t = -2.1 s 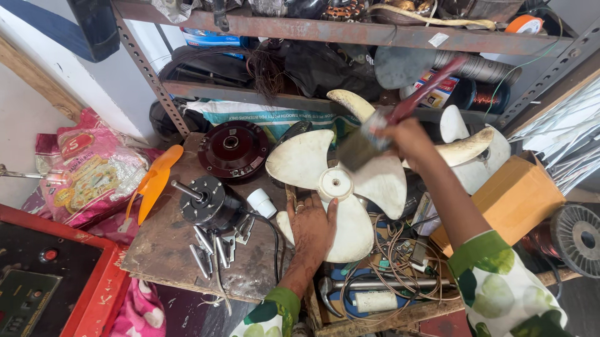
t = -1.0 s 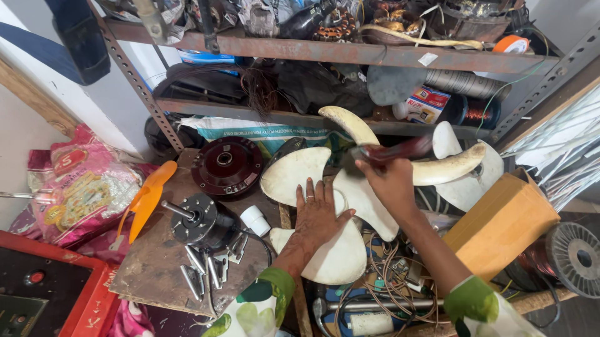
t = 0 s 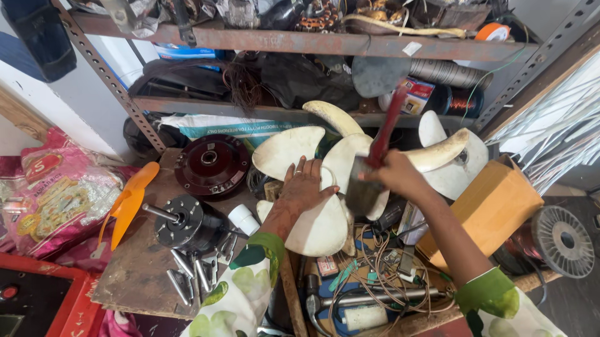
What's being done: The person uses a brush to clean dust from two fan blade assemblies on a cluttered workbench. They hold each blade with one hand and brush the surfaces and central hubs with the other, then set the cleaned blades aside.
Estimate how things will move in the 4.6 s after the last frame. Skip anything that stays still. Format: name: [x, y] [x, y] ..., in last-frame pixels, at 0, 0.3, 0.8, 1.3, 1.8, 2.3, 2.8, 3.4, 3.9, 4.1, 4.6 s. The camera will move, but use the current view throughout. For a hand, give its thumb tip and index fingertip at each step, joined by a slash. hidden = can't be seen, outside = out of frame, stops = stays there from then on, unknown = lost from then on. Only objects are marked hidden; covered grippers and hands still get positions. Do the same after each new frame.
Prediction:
red-handled paintbrush: [377, 157] [403, 140] [394, 148] [409, 148] [387, 146] [384, 153] [395, 147] [380, 141] [374, 117] [373, 141] [350, 145]
right hand: [359, 174]/[372, 168] [386, 155]/[396, 147] [378, 165]/[388, 160] [386, 158]/[394, 142] [370, 163]/[383, 154] [365, 166]/[383, 168] [377, 157]/[387, 158] [356, 148]/[368, 136] [348, 134]/[357, 129] [351, 149]/[362, 137] [342, 148]/[346, 133]

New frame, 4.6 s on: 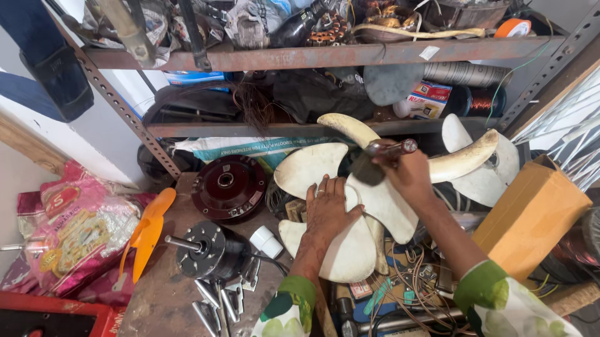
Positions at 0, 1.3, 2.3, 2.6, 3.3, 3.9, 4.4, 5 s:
white three-blade fan propeller: [343, 200] [342, 201] [330, 215] [348, 211] [355, 220] stops
red-handled paintbrush: [382, 153] [398, 162] [453, 141] [455, 140] [408, 133] [432, 138] [470, 145] [421, 204]
left hand: [363, 208]/[342, 178] [361, 211]/[341, 180] [326, 237]/[348, 202] [345, 234]/[374, 210] [367, 246]/[337, 180] stops
right hand: [372, 157]/[376, 140] [391, 160]/[391, 140] [417, 152]/[428, 133] [417, 152]/[428, 132] [417, 137]/[416, 126] [418, 163]/[427, 150] [440, 171]/[452, 158] [415, 208]/[411, 185]

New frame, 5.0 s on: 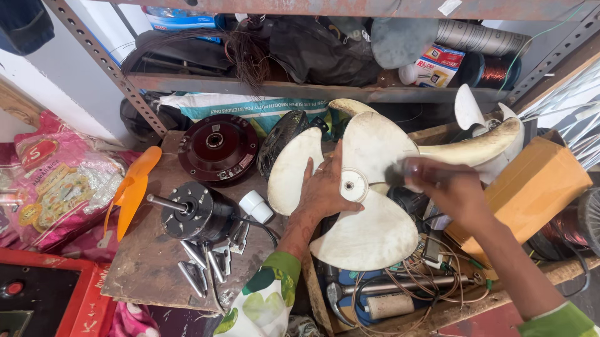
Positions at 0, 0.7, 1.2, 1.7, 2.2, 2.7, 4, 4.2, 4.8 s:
white three-blade fan propeller: [350, 186] [350, 187] [349, 187] [350, 188] [350, 187] [350, 187] [351, 188] [350, 188] [369, 174]
red-handled paintbrush: [420, 172] [464, 135] [449, 135] [381, 122] [392, 113] [389, 102] [387, 162] [388, 161] [503, 135]
left hand: [360, 213]/[338, 141] [360, 213]/[338, 142] [360, 214]/[339, 141] [359, 215]/[335, 145] [360, 214]/[335, 146] [361, 214]/[336, 145] [362, 215]/[338, 145] [362, 215]/[338, 145] [367, 205]/[374, 119]
right hand: [413, 176]/[412, 152] [436, 144]/[447, 124] [424, 152]/[441, 143] [364, 126]/[376, 112] [370, 115]/[386, 107] [376, 107]/[389, 98] [392, 159]/[389, 127] [390, 157]/[388, 126] [463, 130]/[482, 113]

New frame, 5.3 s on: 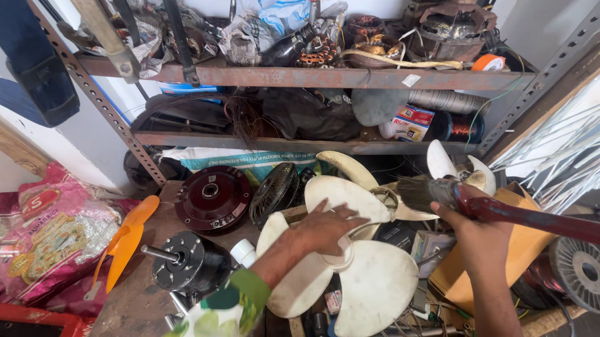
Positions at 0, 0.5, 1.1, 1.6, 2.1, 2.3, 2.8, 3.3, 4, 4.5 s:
white three-blade fan propeller: [337, 253] [336, 247] stops
red-handled paintbrush: [483, 208] [363, 190] [370, 150] [392, 154] [379, 176] [368, 158] [366, 155] [382, 152] [367, 169] [374, 162]
left hand: [338, 254]/[371, 217] [365, 256]/[324, 204] [355, 260]/[305, 206] [335, 273]/[314, 194] [340, 271]/[309, 198] stops
right hand: [435, 206]/[454, 187] [361, 197]/[356, 180] [371, 167]/[373, 161] [371, 181]/[388, 179] [373, 204]/[392, 183] [379, 175]/[380, 163] [364, 159]/[359, 144] [357, 170]/[364, 167] [360, 175]/[363, 156] [357, 184]/[365, 165]

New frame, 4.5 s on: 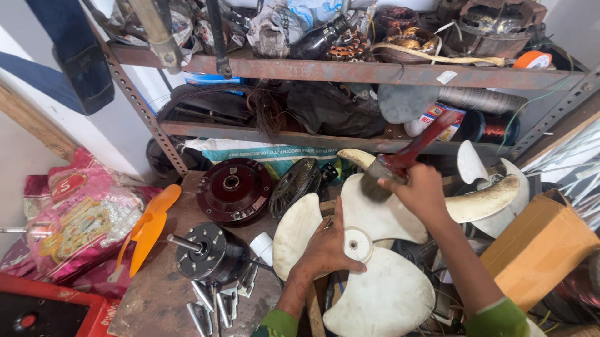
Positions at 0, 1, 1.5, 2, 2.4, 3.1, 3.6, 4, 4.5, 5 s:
white three-blade fan propeller: [354, 245] [354, 246] [354, 242] [351, 230] [351, 230] [354, 233] [341, 216] [347, 224] [358, 240] [354, 207]
red-handled paintbrush: [401, 162] [414, 193] [468, 199] [371, 277] [387, 265] [387, 275] [513, 283] [508, 272] [449, 227] [449, 183]
left hand: [361, 271]/[334, 197] [361, 272]/[336, 197] [363, 267]/[333, 191] [368, 244]/[319, 187] [365, 248]/[323, 188] [367, 243]/[329, 193] [366, 225]/[298, 208] [332, 205]/[307, 206] [337, 213]/[332, 209] [319, 199]/[322, 194]
right hand: [382, 184]/[392, 165] [403, 210]/[411, 195] [443, 213]/[467, 169] [371, 308]/[378, 284] [376, 277]/[390, 262] [381, 299]/[380, 277] [482, 292]/[491, 283] [477, 283]/[490, 268] [422, 242]/[439, 228] [419, 199]/[440, 179]

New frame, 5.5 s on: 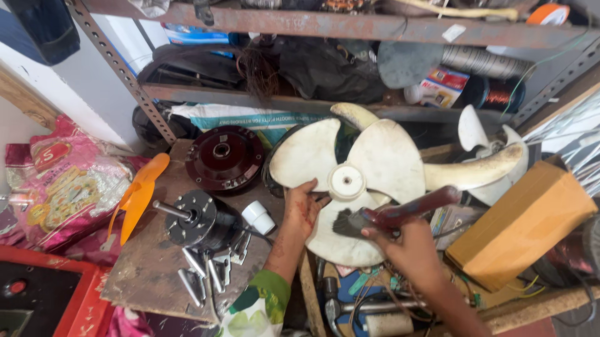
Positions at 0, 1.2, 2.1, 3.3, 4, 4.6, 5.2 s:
white three-blade fan propeller: [347, 182] [357, 203] [345, 206] [334, 199] stops
red-handled paintbrush: [389, 217] [544, 221] [437, 207] [448, 180] [453, 178] [399, 224] [379, 231]
left hand: [316, 177]/[318, 172] [350, 259]/[397, 225] [364, 234]/[342, 174] [345, 228]/[336, 173] stops
right hand: [361, 230]/[369, 215] [516, 233]/[527, 223] [410, 215]/[421, 207] [429, 207]/[433, 190] [427, 201]/[431, 192] [394, 230]/[396, 217] [371, 238]/[365, 228]

